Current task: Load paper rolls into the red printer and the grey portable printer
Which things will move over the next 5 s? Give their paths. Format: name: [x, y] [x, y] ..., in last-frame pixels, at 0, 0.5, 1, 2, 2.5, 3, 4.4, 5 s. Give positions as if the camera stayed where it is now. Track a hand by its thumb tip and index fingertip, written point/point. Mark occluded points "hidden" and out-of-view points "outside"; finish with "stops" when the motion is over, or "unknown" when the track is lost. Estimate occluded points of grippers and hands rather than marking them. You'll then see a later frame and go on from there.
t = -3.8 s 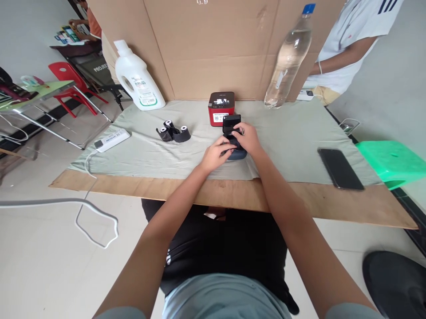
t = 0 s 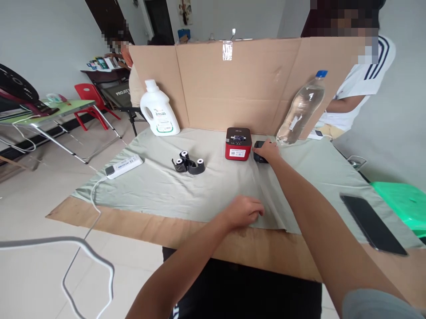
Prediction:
red printer: [238, 144] [238, 144] [240, 164] [245, 173] [245, 173] [240, 176] stops
left hand: [254, 211]/[261, 217] [231, 137]/[233, 136] [232, 177]/[224, 154] [223, 185]/[231, 171] [245, 188]/[235, 168] [239, 192]/[225, 167] [230, 186]/[230, 183] [221, 183]/[224, 172]
right hand: [251, 148]/[264, 142] [239, 141]/[243, 138] [239, 174]/[247, 156] [243, 186]/[256, 164] [244, 186]/[258, 163] [242, 190]/[257, 165] [240, 190]/[257, 164] [241, 189]/[251, 169]

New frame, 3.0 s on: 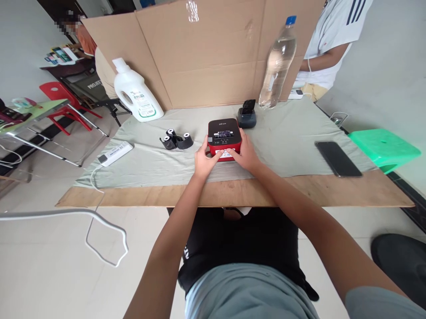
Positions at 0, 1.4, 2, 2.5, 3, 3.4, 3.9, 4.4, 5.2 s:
left hand: [224, 151]/[209, 134] [215, 148]/[214, 146] [207, 148]/[208, 137] stops
right hand: [226, 150]/[237, 126] [224, 150]/[238, 125] [225, 150]/[233, 131] [226, 151]/[232, 130] [229, 144]/[233, 126] [225, 135]/[224, 124] [212, 132]/[216, 113] [211, 135]/[215, 117] [222, 120]/[218, 127]

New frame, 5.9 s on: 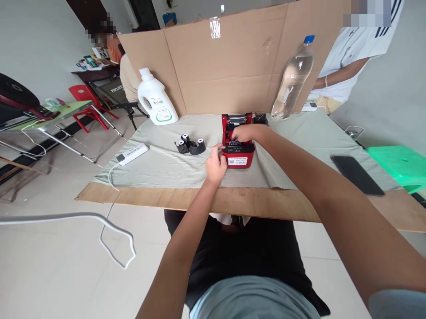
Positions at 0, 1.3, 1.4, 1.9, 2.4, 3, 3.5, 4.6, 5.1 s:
thin black paper roll: hidden [191, 129] [193, 124] [200, 133] stops
black paper roll: [185, 139] hidden hidden hidden [186, 136] [210, 108] [245, 122] [236, 141] [240, 136]
left hand: [220, 157]/[223, 146] [188, 126]/[187, 128] [191, 120]/[189, 122] [202, 127]/[194, 129] [188, 140]/[187, 136] [217, 112]/[211, 113] [245, 120]/[240, 127] [233, 144]/[229, 149] [237, 144]/[236, 152]
right hand: [241, 141]/[233, 145] [190, 188]/[190, 190] [187, 225]/[189, 222] [193, 228]/[199, 227] [194, 227]/[201, 227] [245, 106]/[235, 110] [250, 128]/[243, 124] [239, 141]/[239, 146] [251, 115]/[245, 116]

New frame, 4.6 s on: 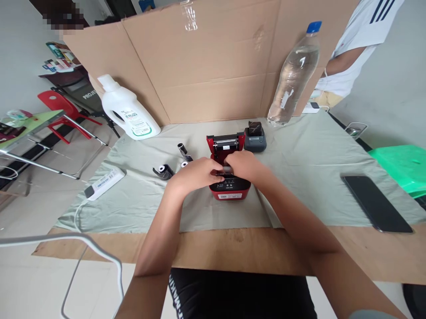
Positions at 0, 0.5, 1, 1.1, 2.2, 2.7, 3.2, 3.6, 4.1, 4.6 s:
grey portable printer: [255, 140] [255, 140] [255, 140] [255, 140] [255, 140] [255, 140] [257, 137] [254, 143] [241, 175] [242, 179]
red printer: [229, 177] [230, 175] [230, 174] [230, 174] [229, 175] [225, 151] [223, 140] stops
left hand: [222, 179]/[217, 185] [226, 180]/[227, 190] [221, 163]/[220, 172] [217, 162]/[215, 164] [212, 173]/[210, 179] [217, 157]/[212, 142] [219, 152]/[204, 142] [222, 171]/[216, 154] [228, 189]/[233, 171] [227, 193]/[231, 175]
right hand: [230, 167]/[231, 171] [242, 138]/[235, 137] [244, 170]/[242, 175] [245, 170]/[240, 172] [243, 186]/[243, 169] [232, 166]/[236, 142] [240, 145]/[244, 131] [246, 153]/[266, 133] [232, 189]/[253, 163] [232, 193]/[255, 164]

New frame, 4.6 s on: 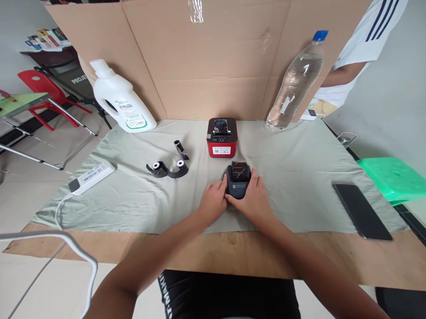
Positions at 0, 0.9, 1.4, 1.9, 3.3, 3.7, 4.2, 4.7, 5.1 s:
grey portable printer: [238, 181] [240, 182] [241, 185] [240, 186] [237, 190] stops
black paper roll: hidden hidden hidden [241, 175] [236, 172] [236, 166] [216, 174] [217, 170] [217, 170]
left hand: [222, 194]/[227, 176] [220, 185]/[229, 176] [225, 188]/[234, 175] [226, 191]/[240, 186] [222, 180]/[228, 174] [222, 180]/[227, 173] [214, 177]/[215, 169] [216, 177]/[211, 164] [213, 173]/[211, 166]
right hand: [227, 194]/[252, 167] [235, 187]/[250, 173] [255, 172]/[246, 163] [257, 168]/[245, 167] [244, 174]/[239, 171] [244, 168]/[241, 165] [218, 175]/[216, 170] [219, 171]/[217, 163] [219, 169]/[217, 163]

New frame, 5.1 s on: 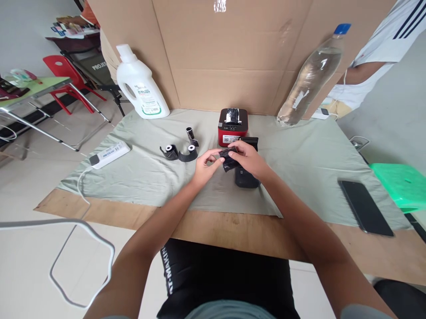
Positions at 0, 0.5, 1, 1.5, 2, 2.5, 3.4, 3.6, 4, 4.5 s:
black paper roll: [228, 154] [227, 154] [228, 146] [207, 142] stops
black paper roll: [192, 152] [192, 152] [192, 152] [192, 152] [189, 151] [235, 136] [245, 159] [245, 160] [246, 161] hidden
left hand: [223, 157]/[222, 151] [224, 158]/[221, 150] [225, 159]/[218, 158] [229, 171]/[226, 168] [228, 171]/[234, 167] unknown
right hand: [229, 153]/[228, 148] [228, 154]/[228, 149] [228, 148]/[228, 141] [208, 146]/[206, 142] [190, 153]/[187, 150] [240, 136]/[245, 133] [250, 160]/[245, 158] [250, 161]/[246, 160] [255, 148]/[251, 143] [249, 163]/[248, 155]

